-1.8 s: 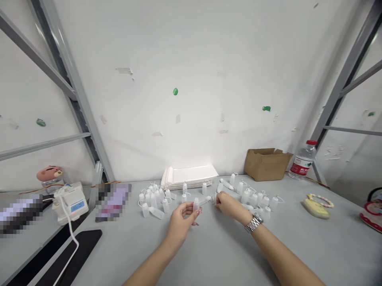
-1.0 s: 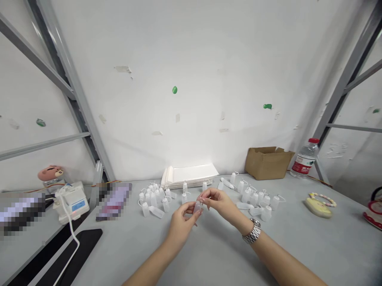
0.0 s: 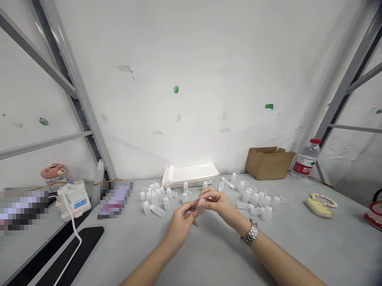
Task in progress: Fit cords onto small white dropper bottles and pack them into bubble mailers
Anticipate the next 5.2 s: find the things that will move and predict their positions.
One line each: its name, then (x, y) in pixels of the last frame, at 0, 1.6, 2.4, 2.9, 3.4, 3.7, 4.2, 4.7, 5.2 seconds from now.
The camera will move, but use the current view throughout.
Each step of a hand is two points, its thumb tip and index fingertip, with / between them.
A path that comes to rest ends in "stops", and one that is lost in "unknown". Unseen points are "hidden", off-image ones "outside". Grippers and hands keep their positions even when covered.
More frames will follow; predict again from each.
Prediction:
small white dropper bottle: (199, 206) (196, 200) (195, 200) (206, 210) (198, 201) (195, 200) (191, 196) (200, 203) (197, 206)
white cord with cap: hidden hidden hidden (221, 179) (209, 201) (205, 204) (203, 203) (204, 193) (200, 199)
left hand: (201, 209)/(203, 203) (195, 201)/(196, 194) (194, 201)/(195, 195) (204, 211)/(208, 206) (197, 203)/(198, 197) (195, 202)/(196, 196) (190, 198)/(190, 192) (199, 205)/(199, 200) (198, 206)/(197, 201)
right hand: (201, 204)/(199, 202) (219, 178)/(212, 182) unknown

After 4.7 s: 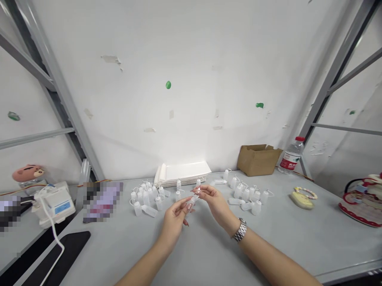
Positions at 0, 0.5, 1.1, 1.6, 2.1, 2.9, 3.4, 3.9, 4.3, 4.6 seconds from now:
small white dropper bottle: (193, 201) (190, 204) (190, 204) (190, 207) (191, 205) (194, 205) (194, 209) (193, 204) stops
white cord with cap: (197, 191) (193, 197) (194, 197) (195, 199) (194, 200) (198, 202) (198, 207) (196, 204) stops
left hand: (192, 203)/(192, 198) (191, 204)/(190, 199) (190, 202)/(185, 198) (192, 207)/(187, 199) (188, 209)/(189, 199) (192, 209)/(196, 200) (193, 213)/(198, 206) (186, 210)/(197, 201) (192, 213)/(190, 194) (189, 211)/(192, 196)
right hand: (199, 192)/(196, 189) (193, 197)/(191, 194) (195, 198)/(193, 197) (193, 198)/(198, 200) (195, 199)/(199, 204) (199, 201)/(201, 207) (199, 207)/(203, 213) (195, 196)/(205, 211) (194, 199)/(205, 211) (193, 195)/(203, 211)

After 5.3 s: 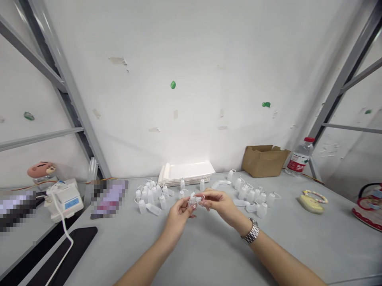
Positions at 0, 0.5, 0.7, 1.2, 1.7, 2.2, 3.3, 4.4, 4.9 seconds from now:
left hand: (197, 203)/(194, 197) (199, 204)/(197, 199) (199, 205)/(197, 200) (200, 206)/(197, 200) (201, 208)/(199, 200) (203, 209)/(201, 200) (200, 208)/(200, 201) stops
right hand: (202, 201)/(197, 197) (204, 193)/(201, 194) (204, 193)/(202, 195) (206, 189)/(205, 191) (207, 189)/(202, 191) (205, 191)/(199, 192) (204, 192)/(199, 196) (203, 197)/(202, 199) (202, 195)/(201, 199)

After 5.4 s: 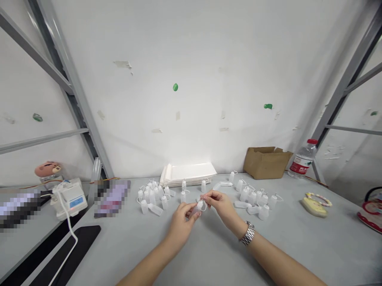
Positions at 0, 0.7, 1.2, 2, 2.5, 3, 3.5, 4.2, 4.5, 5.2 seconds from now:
small white dropper bottle: (199, 206) (185, 211) (177, 207) (178, 210) stops
white cord with cap: (204, 205) (189, 211) (181, 206) hidden hidden hidden (180, 206) stops
small white dropper bottle: hidden (202, 201) (205, 195) (192, 193) stops
small white dropper bottle: (217, 187) (217, 187) (216, 187) (215, 188) (213, 191) (201, 218) stops
small white dropper bottle: (241, 205) (241, 205) (241, 205) (241, 205) (241, 205) (241, 205) (227, 203) (216, 201) (211, 200) (210, 201)
small white dropper bottle: (253, 211) (253, 211) (253, 211) (253, 211) (253, 211) (253, 211) (253, 211) (253, 211) (253, 211) (235, 209)
left hand: (198, 211)/(200, 205) (183, 216)/(182, 216) (177, 213)/(174, 212) (187, 213)/(187, 213) (189, 215)/(189, 216) (195, 222)/(199, 211) (198, 223)/(204, 217) stops
right hand: (203, 196)/(203, 201) (207, 202)/(204, 199) (207, 197)/(207, 195) (219, 188)/(213, 184) (219, 195)/(215, 194) (223, 217)/(214, 214) (235, 208)/(227, 206) (215, 201)/(210, 196) (222, 221)/(210, 208) (232, 208)/(232, 210)

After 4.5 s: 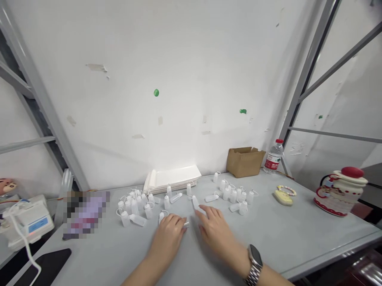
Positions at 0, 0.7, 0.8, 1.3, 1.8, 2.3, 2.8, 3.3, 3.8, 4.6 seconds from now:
small white dropper bottle: (186, 224) (186, 224) (186, 224) (186, 223) (186, 224) (185, 223) (186, 219) (204, 214) (237, 194) (237, 192)
small white dropper bottle: (235, 207) (217, 208) (208, 206) (201, 203) stops
small white dropper bottle: (244, 208) (244, 208) (244, 208) (244, 208) (237, 208) (227, 213) (212, 212) stops
left hand: (183, 226)/(187, 221) (182, 226)/(188, 222) (183, 225)/(188, 221) (182, 225)/(188, 222) (182, 225)/(188, 222) (181, 225)/(187, 220) (187, 221)/(186, 210) (192, 219)/(189, 209) (188, 217)/(187, 210) (193, 237)/(199, 230)
right hand: (206, 222)/(195, 211) (216, 208)/(215, 210) (207, 206)/(206, 208) (245, 179)/(246, 173) (241, 184)/(238, 191) (225, 184)/(223, 191) (222, 198)/(219, 190) (209, 218)/(206, 212) (238, 199)/(237, 186) (238, 195)/(237, 184)

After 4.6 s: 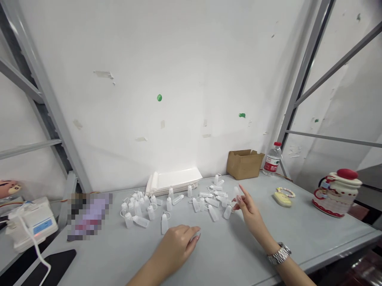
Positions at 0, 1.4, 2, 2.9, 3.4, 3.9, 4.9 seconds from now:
small white dropper bottle: (238, 193) (246, 167) (246, 167) (244, 168) (266, 170) (263, 166) (232, 195)
left hand: (196, 237)/(201, 231) (191, 231)/(197, 222) stops
right hand: (239, 196)/(237, 185) (247, 162)/(249, 154) (246, 177)/(245, 176) (244, 167)/(245, 161) (268, 174)/(271, 174) (264, 171)/(264, 171) (238, 197)/(234, 192)

